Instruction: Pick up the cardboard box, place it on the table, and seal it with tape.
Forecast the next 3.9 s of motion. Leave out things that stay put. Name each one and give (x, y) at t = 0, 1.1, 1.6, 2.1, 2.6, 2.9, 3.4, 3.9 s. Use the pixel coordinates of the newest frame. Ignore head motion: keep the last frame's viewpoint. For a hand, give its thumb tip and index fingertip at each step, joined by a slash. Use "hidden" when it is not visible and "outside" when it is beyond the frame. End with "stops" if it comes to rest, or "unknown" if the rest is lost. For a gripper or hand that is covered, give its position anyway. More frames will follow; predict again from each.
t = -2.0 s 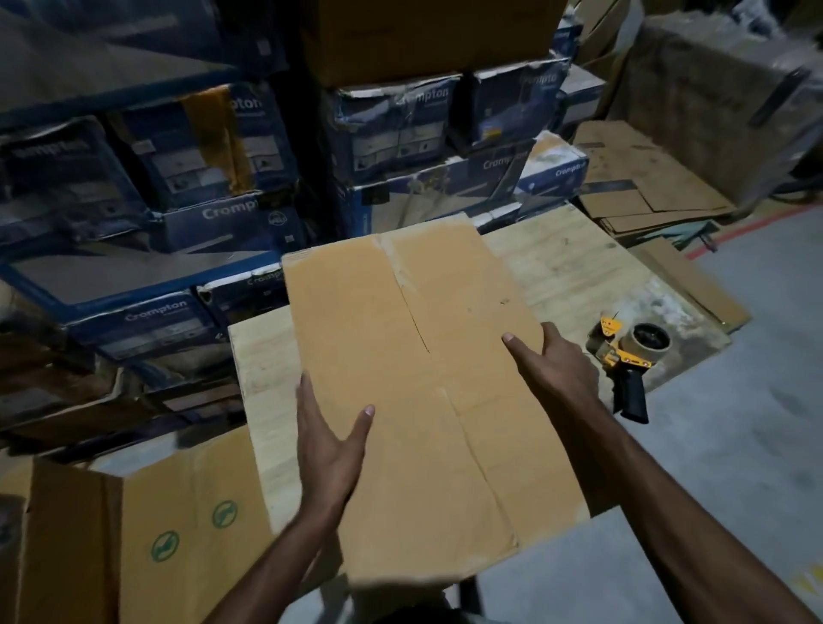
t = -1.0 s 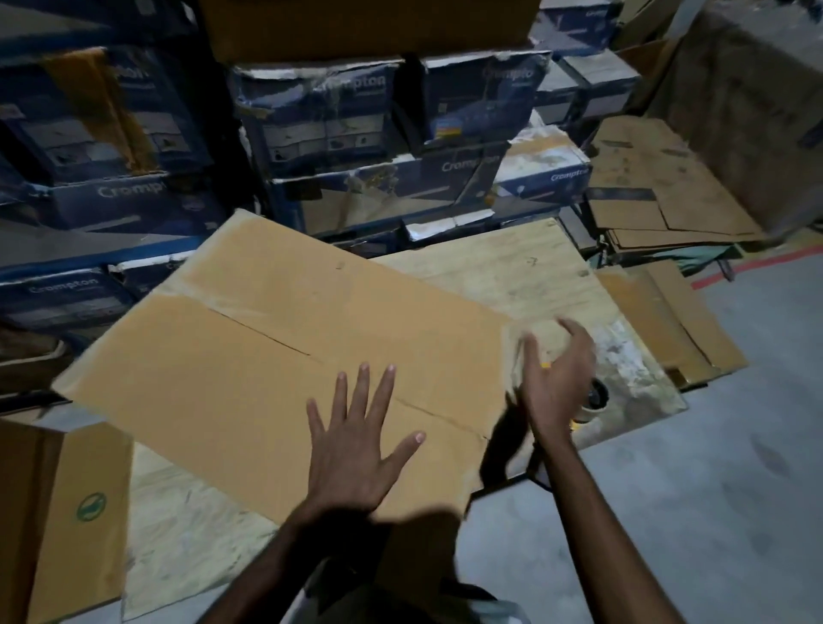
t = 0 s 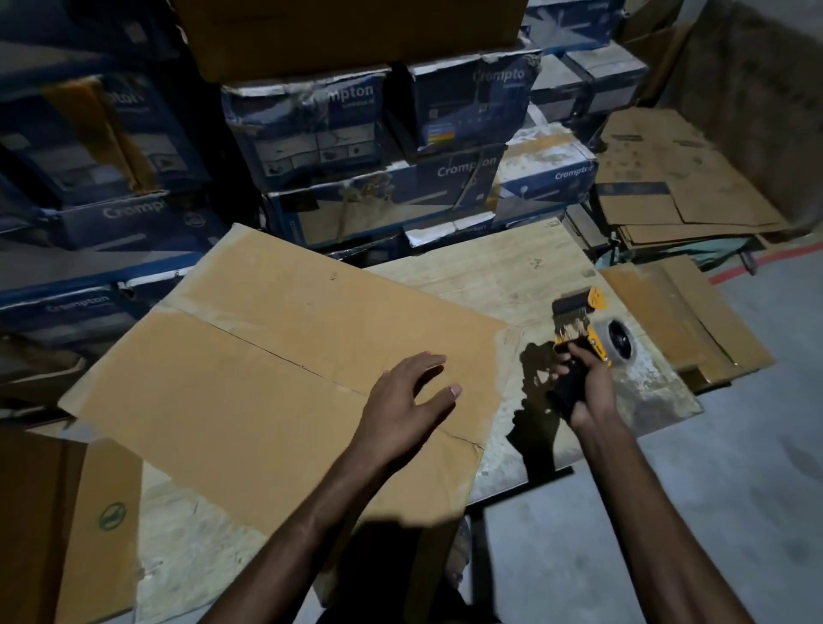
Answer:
yellow and black tape dispenser: (588, 345) (298, 367) (290, 354) (212, 288) (265, 294) (266, 303) (270, 306) (270, 311)
left hand: (459, 386)/(448, 356) (219, 406)/(226, 408) (207, 383)/(220, 381) (149, 313)/(160, 314) (132, 285)/(136, 287) (139, 290)/(145, 292) (158, 303)/(162, 305) (173, 309)/(171, 314)
right hand: (564, 346)/(571, 357) (262, 432)/(231, 403) (284, 409)/(262, 377) (215, 324)/(211, 308) (245, 323)/(246, 310) (254, 335)/(250, 320) (264, 339)/(257, 323) (267, 343)/(264, 326)

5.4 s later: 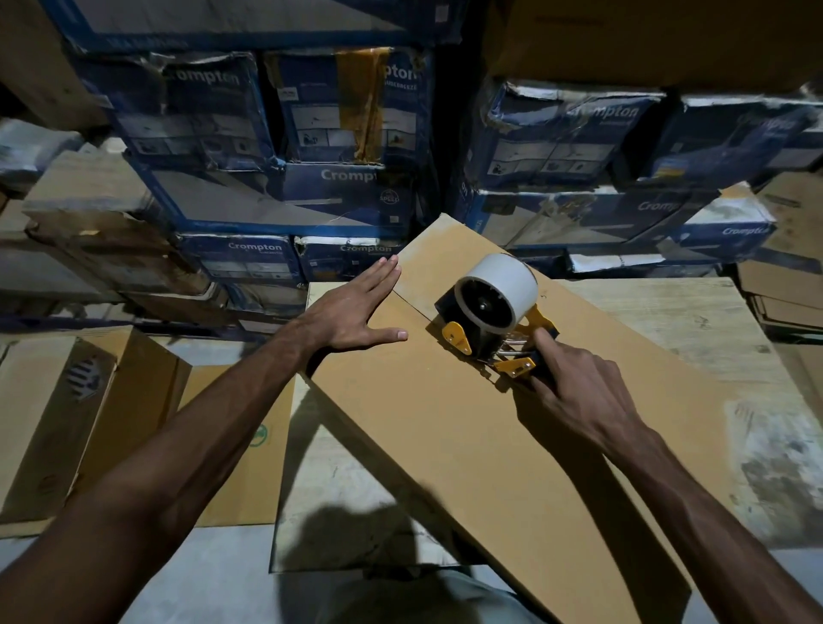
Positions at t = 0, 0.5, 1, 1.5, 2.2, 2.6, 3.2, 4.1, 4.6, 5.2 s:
plain brown cardboard box: (521, 405) (514, 403) (501, 400) (495, 394) (489, 390) (487, 383) (498, 392) (486, 384) (484, 383) (486, 369)
yellow and black tape dispenser: (494, 323) (532, 360) (529, 363) (571, 392) (612, 427) (606, 423) (701, 485) (717, 498) (776, 537) (754, 516)
left hand: (406, 331)/(398, 263) (407, 335)/(398, 265) (478, 396)/(485, 330) (475, 392)/(480, 329) (518, 453)/(528, 371) (570, 478)/(570, 403) (563, 473)/(568, 397) (686, 604)/(646, 484) (689, 604)/(674, 479) (674, 557)/(661, 484)
right hand: (528, 374)/(538, 357) (568, 415)/(585, 401) (566, 419)/(580, 403) (609, 449)/(624, 436) (654, 492)/(670, 474) (653, 496)/(670, 468) (773, 569)/(796, 551) (801, 587)/(818, 564) outside (812, 602)/outside

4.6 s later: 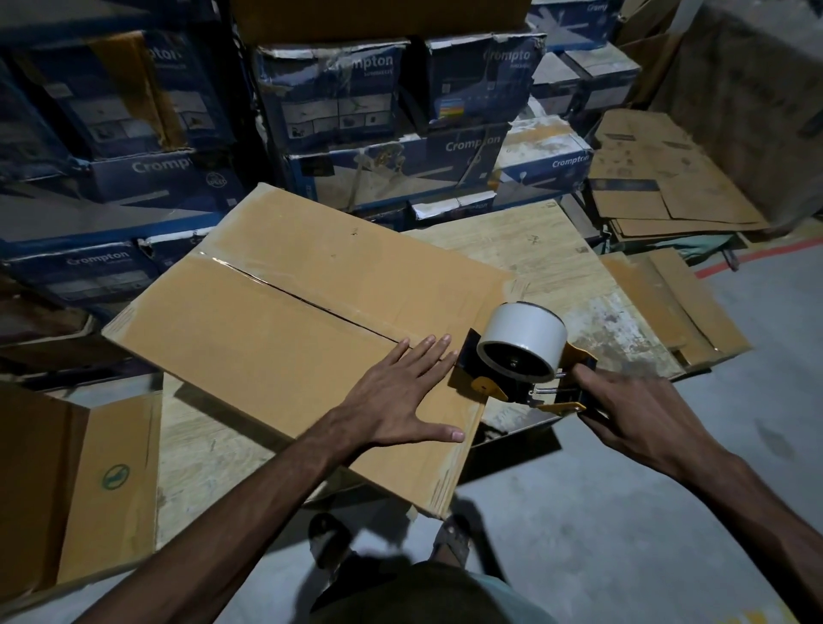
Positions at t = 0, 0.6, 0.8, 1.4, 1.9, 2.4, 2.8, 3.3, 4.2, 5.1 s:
plain brown cardboard box: (321, 322) (325, 307) (329, 305) (323, 299) (331, 297) (332, 299) (336, 303) (311, 326) (338, 338) (336, 319)
yellow and black tape dispenser: (525, 364) (496, 350) (491, 340) (537, 381) (499, 388) (514, 403) (553, 370) (543, 366) (532, 375) (541, 345)
left hand: (462, 432)/(453, 345) (459, 404)/(455, 356) (447, 401)/(449, 347) (441, 404)/(455, 335) (443, 411)/(456, 335) (440, 413)/(458, 335) (434, 415)/(456, 337) (382, 461)/(420, 393) (304, 495)/(298, 442) (244, 450)/(215, 399)
right hand: (580, 416)/(579, 389) (543, 400)/(545, 376) (541, 389)/(542, 366) (584, 437)/(581, 401) (529, 438)/(524, 400) (524, 447)/(526, 427) (530, 382)/(546, 374) (532, 372)/(564, 389) (460, 381)/(473, 362) unknown

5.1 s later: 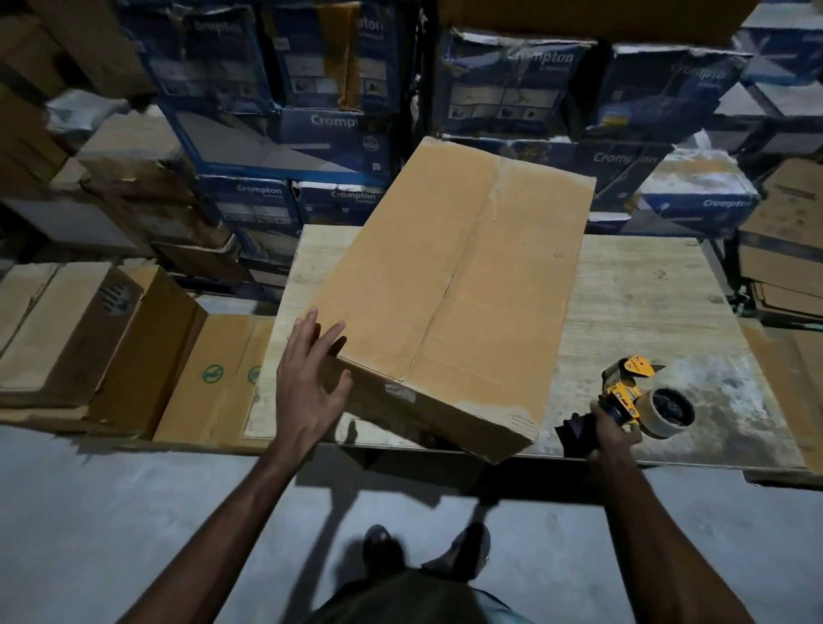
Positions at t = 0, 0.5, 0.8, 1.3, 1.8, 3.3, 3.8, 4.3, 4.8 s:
yellow and black tape dispenser: (656, 373) (666, 358) (620, 343) (471, 363) (495, 356) (472, 358) (453, 359) (441, 353) (434, 354)
left hand: (349, 372)/(339, 321) (393, 366)/(406, 361) (440, 338)/(462, 364) (393, 344)/(414, 366) (391, 355)/(407, 374) (396, 398)/(403, 400) (347, 355)/(347, 359) (282, 324)/(286, 327) (284, 322)/(288, 325)

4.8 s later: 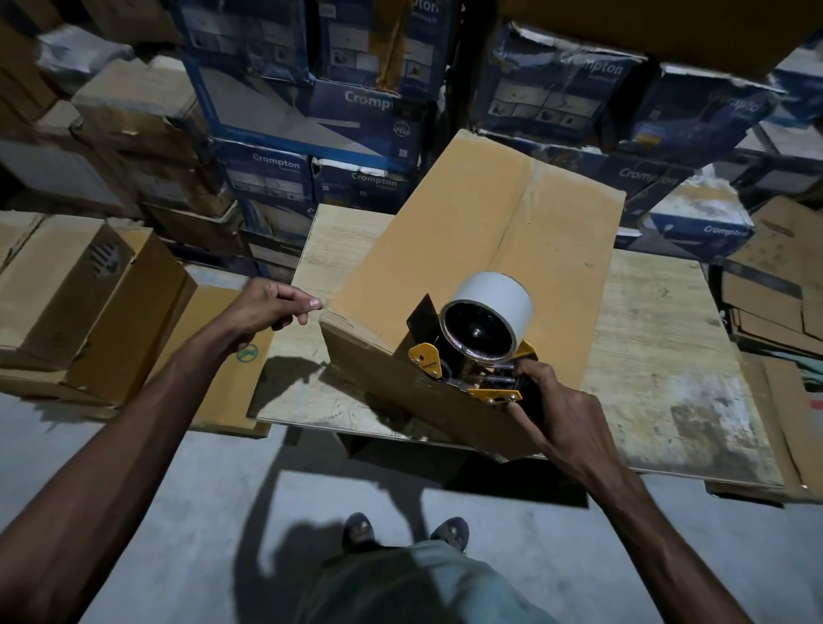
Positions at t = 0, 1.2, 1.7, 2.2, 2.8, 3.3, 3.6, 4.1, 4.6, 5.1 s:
yellow and black tape dispenser: (476, 350) (460, 355) (461, 355) (461, 355) (462, 355) (535, 396) (556, 405) (558, 407) (626, 446) (625, 452)
left hand: (316, 303)/(318, 306) (318, 311)/(320, 315) (317, 321)/(315, 335) (336, 358)/(320, 320) (392, 366)/(405, 347) (388, 364)/(409, 340) (401, 373)/(412, 344) (463, 420)/(485, 393) (454, 404)/(494, 382) (504, 443)/(532, 418)
right hand: (510, 407)/(519, 368) (507, 417)/(504, 369) (509, 418)/(504, 368) (510, 417)/(505, 366) (507, 414)/(493, 367) (590, 458)/(571, 412) (617, 471)/(594, 422) (613, 478)/(595, 427) (694, 521)/(672, 462) (686, 533)/(668, 471)

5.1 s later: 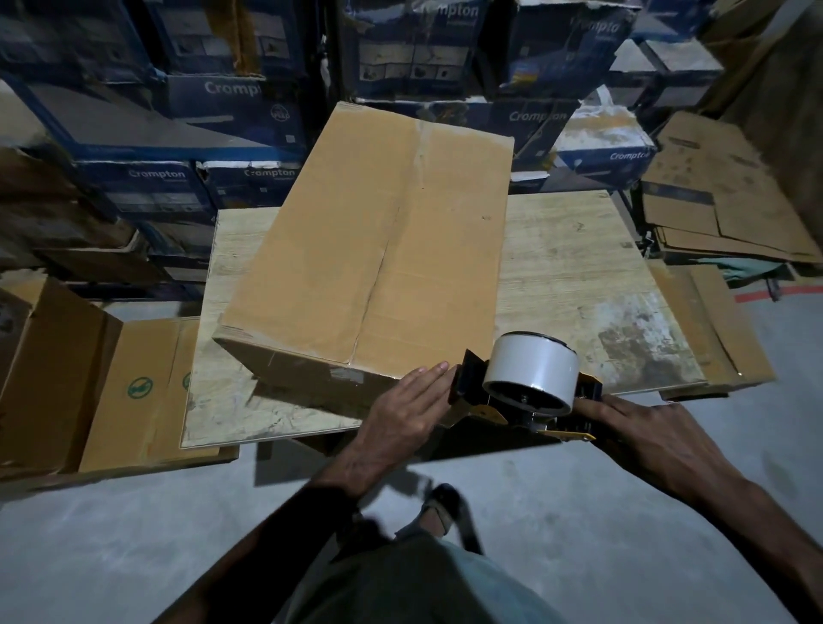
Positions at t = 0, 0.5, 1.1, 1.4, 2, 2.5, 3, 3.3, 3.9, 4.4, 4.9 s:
plain brown cardboard box: (381, 266) (379, 264) (383, 257) (384, 252) (384, 255) (407, 253) (405, 255) stops
yellow and black tape dispenser: (527, 391) (571, 411) (534, 422) (532, 409) (561, 382) (560, 357) stops
left hand: (431, 410)/(449, 379) (423, 393)/(456, 373) (437, 396)/(456, 376) (422, 402)/(456, 374) (442, 401)/(463, 374) (495, 403)/(492, 353) (215, 369)/(266, 322) (257, 373)/(282, 321) (268, 360)/(271, 330) (345, 367)/(357, 352) (395, 374)/(390, 369)
right hand: (599, 450)/(570, 399) (647, 470)/(606, 414) (560, 458)/(558, 444) (557, 463)/(551, 426) (543, 419)/(560, 406) (543, 368)/(561, 369) (558, 394)/(538, 345) (517, 393)/(506, 340) (507, 380)/(505, 343) (445, 358)/(443, 350) (394, 373)/(403, 363)

